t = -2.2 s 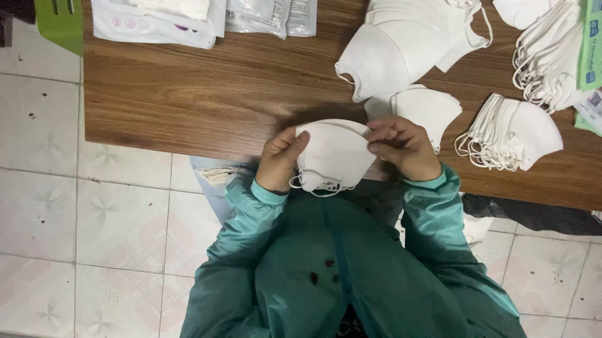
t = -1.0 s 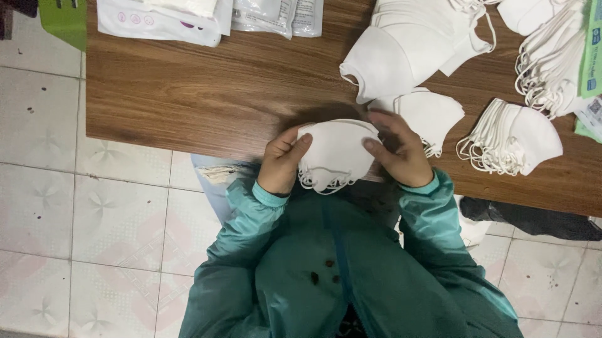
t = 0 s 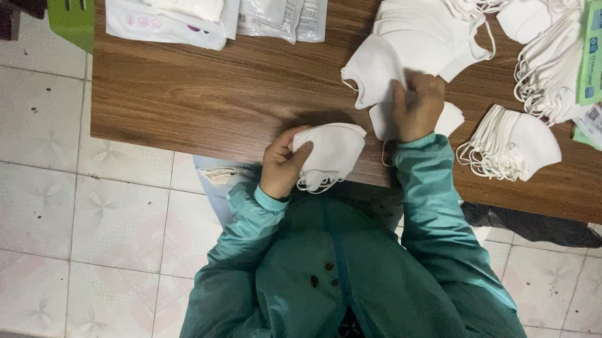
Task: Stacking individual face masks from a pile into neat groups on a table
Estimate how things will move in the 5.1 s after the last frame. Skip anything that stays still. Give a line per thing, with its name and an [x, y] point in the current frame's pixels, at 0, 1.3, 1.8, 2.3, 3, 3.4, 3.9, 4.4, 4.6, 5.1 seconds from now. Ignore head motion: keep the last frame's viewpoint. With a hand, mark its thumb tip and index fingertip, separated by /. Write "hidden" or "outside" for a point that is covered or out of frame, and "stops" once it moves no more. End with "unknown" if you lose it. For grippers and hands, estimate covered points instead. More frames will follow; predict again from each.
stack of white face masks: [330, 154] [331, 153] [352, 155] [365, 153] [364, 150] [362, 148] [368, 118] stops
second stack of white face masks: hidden hidden hidden hidden hidden hidden [346, 161] [347, 149] stops
white face mask: [374, 70] [336, 155] hidden hidden hidden hidden hidden hidden hidden hidden
white face mask: [448, 118] [448, 118] [448, 118] [448, 118] [439, 117] [421, 147] [359, 160] [364, 149] [369, 149] hidden
white face mask: hidden hidden hidden hidden hidden hidden [434, 120] [434, 120] [434, 120] [434, 138]
left hand: [309, 141]/[305, 124] [308, 134]/[316, 122] [332, 147]/[316, 107] [327, 150]/[339, 141] [326, 140]/[340, 134] [332, 135]/[339, 128] [345, 140]/[346, 134] [331, 125]/[334, 122] [331, 125]/[333, 121] [331, 130]/[338, 126]
right hand: [393, 79]/[405, 80] [359, 145]/[365, 135] [365, 150]/[371, 144] [414, 118]/[437, 90] [424, 114]/[441, 109] [409, 135]/[423, 123] [350, 149]/[356, 138] [421, 117]/[432, 94] [421, 122]/[433, 95] [429, 120]/[432, 109]

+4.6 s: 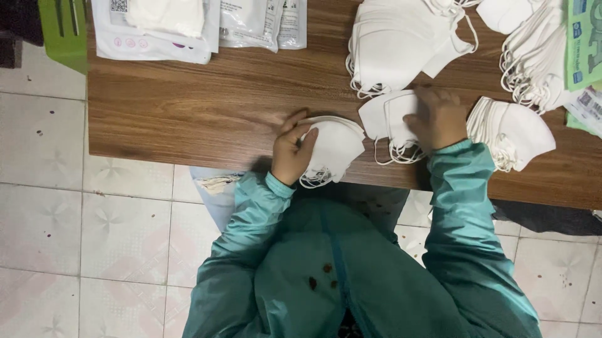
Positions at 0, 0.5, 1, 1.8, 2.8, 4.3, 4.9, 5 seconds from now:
second stack of white face masks: [334, 150] [332, 150] [333, 154] [342, 165] [326, 147] [329, 153] [331, 151] [334, 153]
white face mask: [404, 118] [409, 134] [379, 185] [349, 163] hidden hidden hidden hidden
white face mask: hidden hidden [421, 122] [421, 122] [406, 132] [329, 150] hidden hidden
white face mask: hidden hidden hidden hidden hidden [401, 147] [405, 158] [392, 174]
left hand: [314, 129]/[317, 125] [314, 133]/[320, 129] [326, 139]/[335, 135] [331, 142]/[340, 132] [297, 122]/[306, 116] [305, 130]/[316, 126] [309, 134]/[319, 133] [319, 134]/[328, 134]
right hand: [406, 120]/[416, 93] [414, 117]/[416, 106] [376, 152]/[378, 143] [359, 142]/[359, 138] [405, 131]/[407, 107] [398, 145]/[407, 119] [404, 155]/[412, 134] [390, 169]/[394, 147]

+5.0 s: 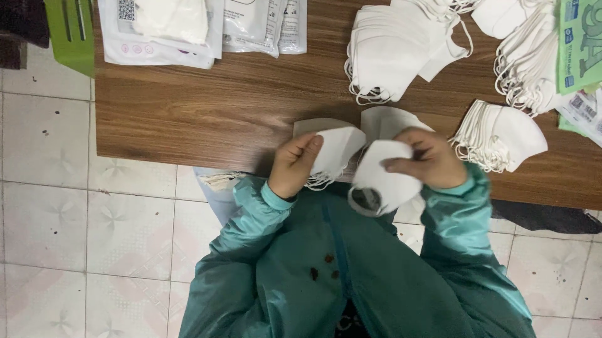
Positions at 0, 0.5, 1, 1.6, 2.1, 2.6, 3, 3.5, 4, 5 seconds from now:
second stack of white face masks: [333, 154] [340, 172] [341, 174] [330, 159] [330, 157] [338, 169] [340, 169] [336, 162] [337, 161] [341, 168]
white face mask: [388, 175] [351, 175] [349, 175] hidden hidden hidden hidden hidden hidden hidden
white face mask: hidden [412, 132] [412, 132] [395, 137] [406, 145] [349, 171] [345, 169] hidden hidden hidden
white face mask: [381, 120] [381, 120] [381, 120] [381, 120] [381, 120] [381, 120] [381, 120] [372, 127] [379, 131] [331, 168]
left hand: [319, 137]/[327, 137] [330, 149]/[340, 148] [333, 154]/[341, 147] [301, 139]/[310, 137] [308, 139]/[317, 136] [325, 142]/[333, 140] [324, 140]/[336, 138] [316, 140]/[322, 137] [315, 139]/[321, 134] [322, 140]/[334, 134]
right hand: [386, 170]/[390, 149] [347, 157]/[350, 153] [342, 157]/[346, 153] [402, 129]/[411, 114] [419, 127]/[426, 121] [355, 146]/[360, 139] [345, 144]/[353, 138] [389, 115]/[394, 116] [391, 119]/[399, 115] [353, 146]/[357, 138]

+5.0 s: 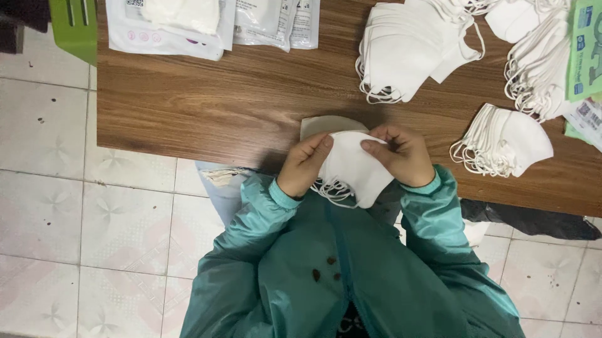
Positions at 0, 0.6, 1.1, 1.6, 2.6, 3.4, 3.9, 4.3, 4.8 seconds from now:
stack of white face masks: [329, 124] [358, 131] [379, 136] [435, 129] [445, 120] stops
second stack of white face masks: [350, 167] [319, 135] [308, 131] [335, 150] [337, 154] [336, 157] [335, 157] [328, 149] [329, 155]
white face mask: hidden hidden hidden [398, 64] [391, 63] [341, 159] [338, 157] hidden hidden
left hand: [333, 138]/[345, 132] [280, 125]/[282, 112] [271, 123]/[267, 107] [303, 132]/[304, 117] [310, 139]/[314, 126] [317, 134]/[324, 121] [320, 136]/[328, 123] [306, 133]/[308, 119] [307, 140]/[313, 125]
right hand: [362, 145]/[367, 138] [376, 119]/[374, 113] [344, 159]/[345, 144] [429, 110]/[424, 92] [395, 79]/[403, 43] [340, 152]/[344, 146] [335, 148]/[341, 142] [374, 103]/[377, 102] [393, 66]/[410, 34]

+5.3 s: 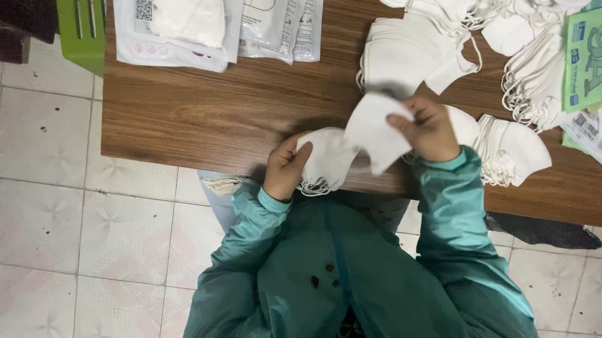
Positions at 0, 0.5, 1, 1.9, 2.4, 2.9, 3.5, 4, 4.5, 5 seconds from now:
second stack of white face masks: [325, 160] [335, 165] stops
white face mask: [378, 130] [344, 167] [342, 169] hidden hidden hidden hidden hidden hidden hidden
white face mask: hidden hidden [393, 67] [384, 68] [385, 68] [383, 71] [386, 88] [380, 96] [379, 96] [389, 91]
left hand: [308, 143]/[312, 131] [320, 144]/[325, 135] [326, 149]/[330, 137] [312, 150]/[322, 141] [314, 151]/[323, 140] [314, 153]/[323, 143] [315, 153]/[323, 143] [316, 154]/[324, 144] stops
right hand: [384, 122]/[393, 114] [350, 152]/[352, 149] [346, 153]/[348, 146] [388, 72]/[410, 40] [388, 74]/[411, 41] [389, 74]/[402, 51] [395, 85]/[409, 63] [392, 90]/[402, 71] [397, 92]/[405, 87] [407, 84]/[414, 72]

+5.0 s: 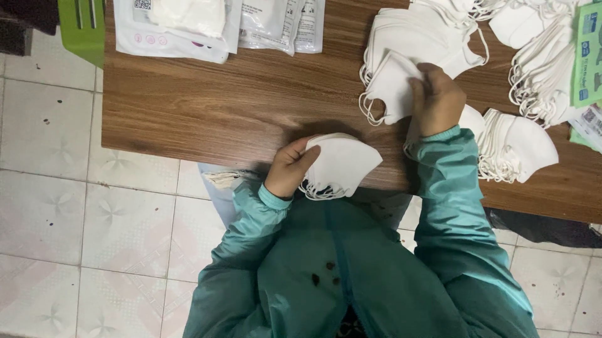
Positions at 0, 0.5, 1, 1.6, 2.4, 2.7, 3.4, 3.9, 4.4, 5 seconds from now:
second stack of white face masks: [339, 164] [327, 158] [340, 166] [336, 171] [338, 173] [340, 172] [338, 158] [332, 154] [335, 156] [337, 158]
white face mask: [393, 86] [375, 162] [353, 168] [340, 170] [346, 180] [347, 175] hidden hidden hidden hidden
white face mask: hidden hidden hidden hidden hidden [396, 60] [394, 58] [404, 66] [348, 152] [342, 158]
left hand: [321, 149]/[324, 136] [319, 140]/[323, 129] [324, 143]/[330, 133] [324, 145]/[330, 141] [323, 146]/[331, 138] [335, 156]/[337, 140] [324, 155]/[326, 136] [314, 150]/[325, 138] [325, 143]/[326, 132] [317, 142]/[323, 147]
right hand: [411, 79]/[419, 66] [376, 138]/[380, 122] [357, 146]/[359, 135] [343, 154]/[344, 136] [343, 155]/[345, 146] [341, 153]/[344, 144] [398, 69]/[425, 34] [403, 68]/[426, 61] [351, 159]/[357, 146] [390, 62]/[399, 46]

